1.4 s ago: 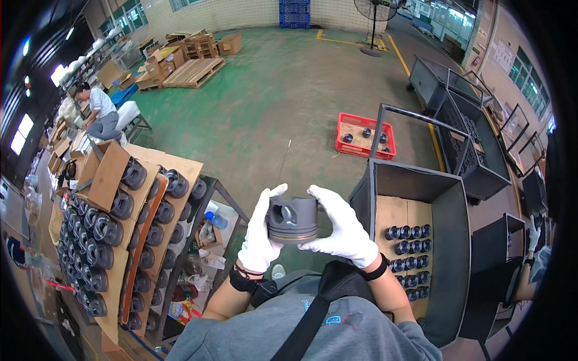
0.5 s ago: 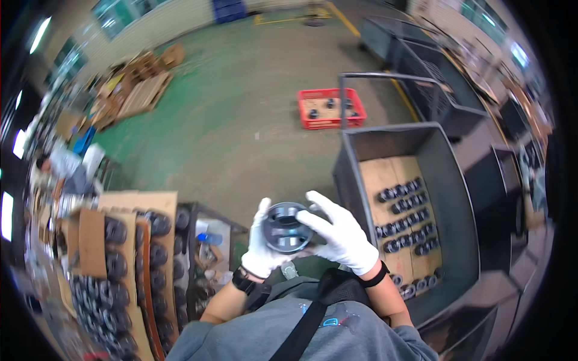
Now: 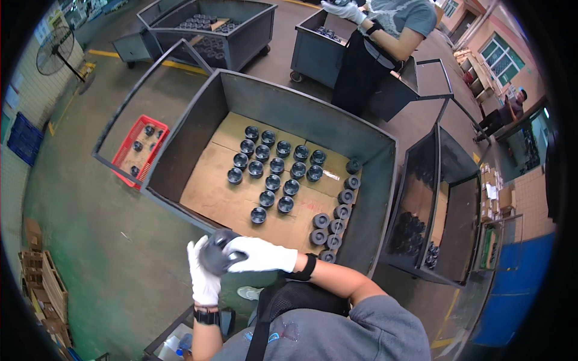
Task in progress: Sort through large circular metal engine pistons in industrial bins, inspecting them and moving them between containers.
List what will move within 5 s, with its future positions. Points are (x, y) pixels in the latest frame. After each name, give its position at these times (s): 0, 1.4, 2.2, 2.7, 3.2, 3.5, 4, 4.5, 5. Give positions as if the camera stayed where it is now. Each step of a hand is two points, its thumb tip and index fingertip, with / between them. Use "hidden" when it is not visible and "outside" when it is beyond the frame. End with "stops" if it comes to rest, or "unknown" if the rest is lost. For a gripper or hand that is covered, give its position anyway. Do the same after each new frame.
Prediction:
dark gray metal piston: (219, 252) (309, 188) stops
dark gray metal piston: (321, 221) (319, 222) (279, 210) outside hidden hidden hidden hidden hidden
left hand: (189, 246)/(208, 236) (239, 237)/(236, 235) (260, 233)/(237, 209) (136, 340)/(136, 321) outside outside outside outside/(141, 358) outside/(140, 360)
right hand: (231, 270)/(227, 253) (316, 229)/(333, 220) (289, 201)/(276, 208) (168, 313)/(191, 329) outside outside outside outside outside

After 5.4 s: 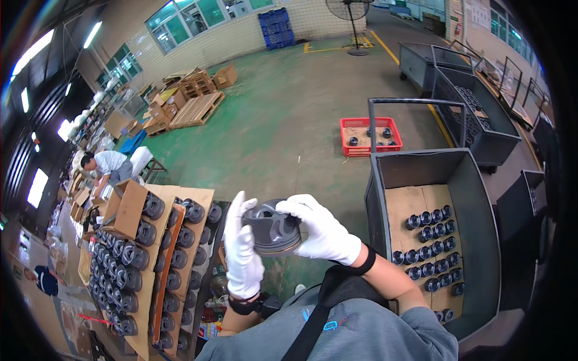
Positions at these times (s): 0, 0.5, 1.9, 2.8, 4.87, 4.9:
dark gray metal piston: (273, 227) (273, 235) (266, 232) (350, 237) (423, 290) (423, 290)
left hand: (241, 228)/(238, 196) (238, 220)/(272, 203) (195, 247)/(233, 200) (335, 207)/(357, 211) (395, 251)/(392, 252) (398, 251)/(394, 253)
right hand: (282, 246)/(278, 205) (283, 256)/(279, 207) (278, 253)/(276, 212) (366, 246)/(357, 256) (398, 305)/(402, 306) (403, 302)/(406, 302)

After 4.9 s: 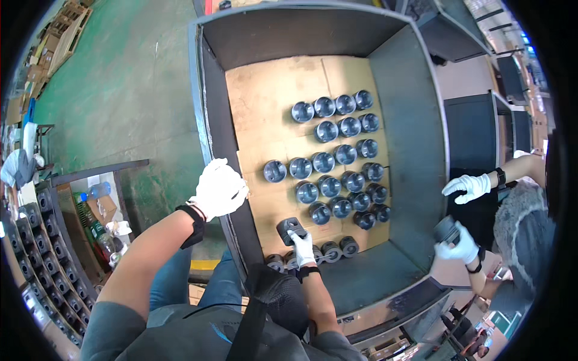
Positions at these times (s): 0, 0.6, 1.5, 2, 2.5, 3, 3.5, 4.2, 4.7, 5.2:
dark gray metal piston: (291, 231) (183, 301) (34, 261) (40, 293) (40, 292) hidden (36, 284) (44, 277) (47, 282) (48, 304)
left hand: (242, 188)/(237, 190) (165, 337)/(150, 259) (30, 268)/(25, 252) unknown
right hand: (288, 232)/(296, 228) (204, 315)/(195, 248) (49, 293)/(53, 263) (53, 303)/(50, 277) (59, 308)/(46, 276) unknown

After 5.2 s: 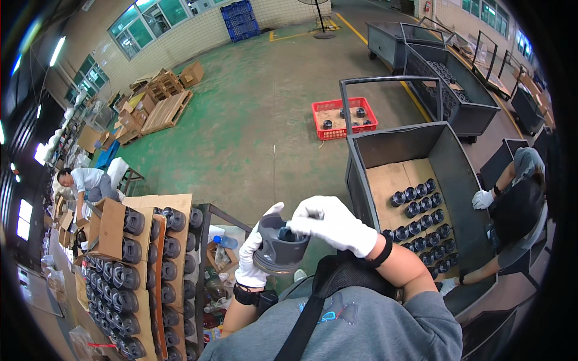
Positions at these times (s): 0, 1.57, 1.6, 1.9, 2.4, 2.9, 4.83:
dark gray metal piston: (281, 244) (274, 246) (278, 243) (273, 231) (380, 242) (404, 268) (392, 245)
left hand: (259, 238)/(276, 210) (262, 236)/(261, 208) (262, 234)/(260, 207) (274, 244)/(259, 202) (371, 259)/(388, 218) (382, 220)/(382, 207) (380, 217)/(376, 219)
right hand: (289, 229)/(295, 228) (288, 232)/(282, 212) (289, 225)/(282, 205) (307, 222)/(304, 191) (381, 248)/(377, 244) (399, 276)/(398, 275) (402, 257)/(400, 262)

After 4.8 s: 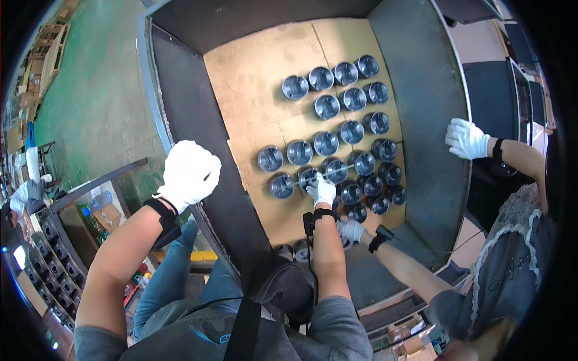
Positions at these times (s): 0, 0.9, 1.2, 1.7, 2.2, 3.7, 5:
dark gray metal piston: (284, 253) (277, 245) (288, 230) (268, 331) hidden hidden hidden
left hand: (218, 165)/(211, 170) (213, 167)/(217, 163) (213, 167)/(208, 169) (235, 207)/(244, 169) unknown
right hand: (322, 174)/(319, 179) (331, 257)/(332, 247) (284, 229)/(288, 231) (316, 314)/(291, 237) unknown

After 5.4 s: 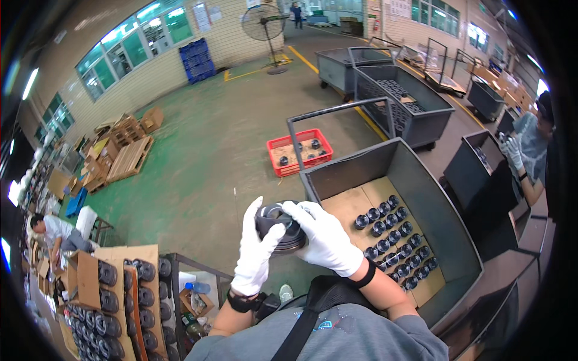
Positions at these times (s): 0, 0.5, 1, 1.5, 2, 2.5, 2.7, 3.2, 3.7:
dark gray metal piston: (281, 227) (283, 234) (273, 225) (248, 220) (268, 225) (318, 242) (329, 243) (292, 233) (248, 225)
left hand: (281, 226)/(259, 199) (252, 220)/(291, 216) (218, 225)/(251, 203) (259, 255)/(231, 188) (272, 258)/(252, 184) (310, 230)/(322, 213) (319, 255)/(334, 211) (287, 237)/(287, 209) (248, 221)/(251, 204)
right hand: (294, 241)/(288, 205) (291, 248)/(295, 203) (283, 243)/(282, 197) (271, 225)/(259, 213) (286, 231)/(290, 193) (331, 240)/(339, 208) (338, 250)/(343, 217) (318, 262)/(319, 242) (283, 256)/(286, 240)

